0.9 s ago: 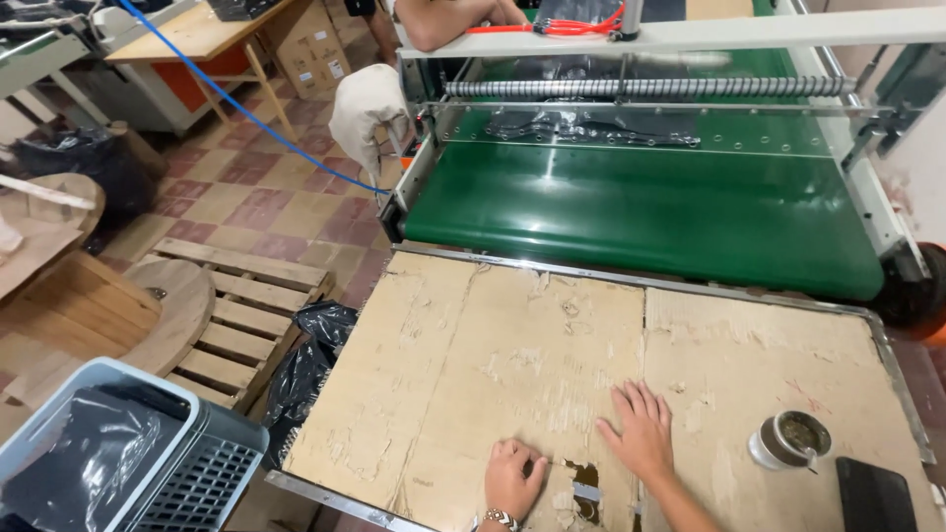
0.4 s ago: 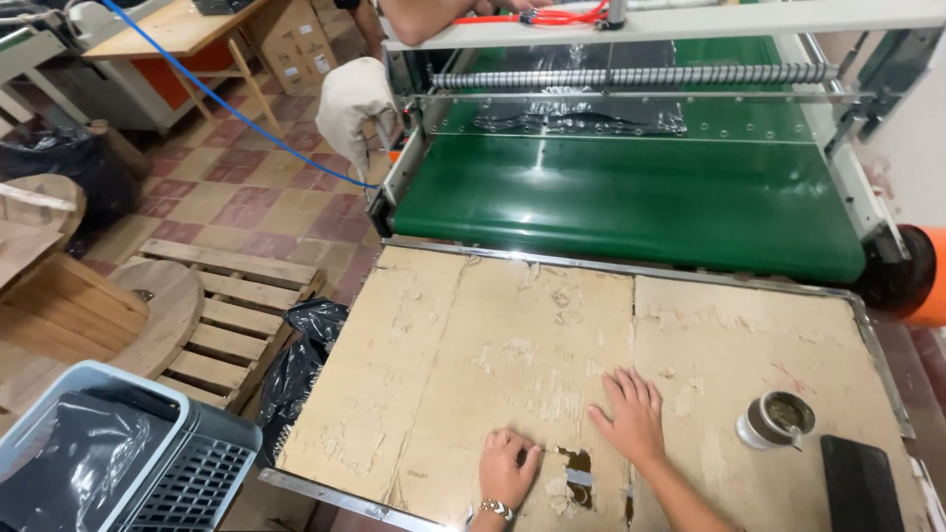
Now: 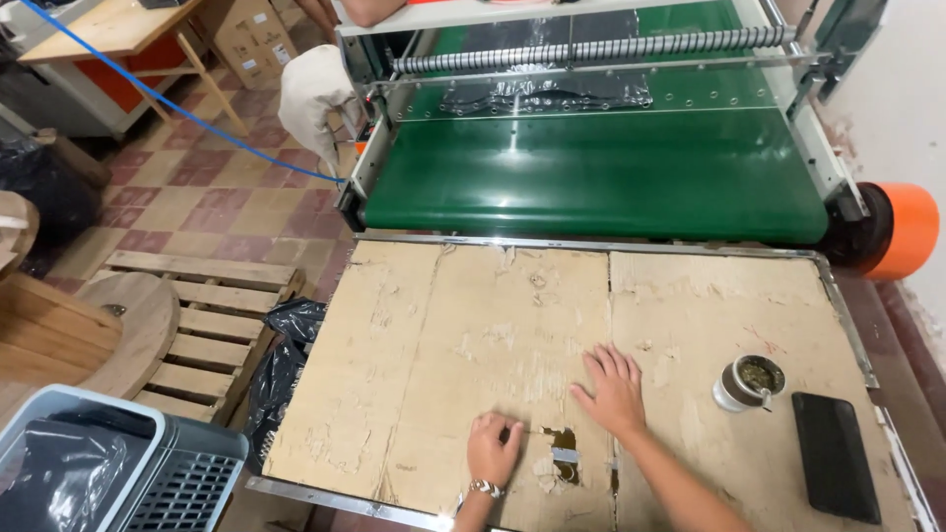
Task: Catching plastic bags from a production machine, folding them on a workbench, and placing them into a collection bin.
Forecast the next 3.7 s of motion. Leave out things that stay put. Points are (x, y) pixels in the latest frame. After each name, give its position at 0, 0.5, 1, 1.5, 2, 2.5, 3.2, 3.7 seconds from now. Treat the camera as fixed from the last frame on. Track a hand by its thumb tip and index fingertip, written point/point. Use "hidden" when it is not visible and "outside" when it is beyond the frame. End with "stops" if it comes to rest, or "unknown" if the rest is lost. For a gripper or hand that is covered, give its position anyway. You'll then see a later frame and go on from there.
black plastic bag: (550, 68) (550, 68) (550, 68) (550, 68) (550, 68) (550, 68) (550, 68) (515, 194)
left hand: (522, 419)/(518, 430) (525, 349)/(518, 355) (520, 358)/(519, 364) (515, 360)/(512, 370) (513, 354)/(509, 367) (522, 304)/(519, 307) (484, 226)/(501, 234) (437, 270)/(444, 275)
right hand: (570, 384)/(584, 351) (571, 386)/(584, 356) (573, 392)/(587, 362) (569, 391)/(583, 362) (568, 389)/(581, 358) (575, 391)/(587, 363) (572, 380)/(585, 355) (616, 374)/(616, 367)

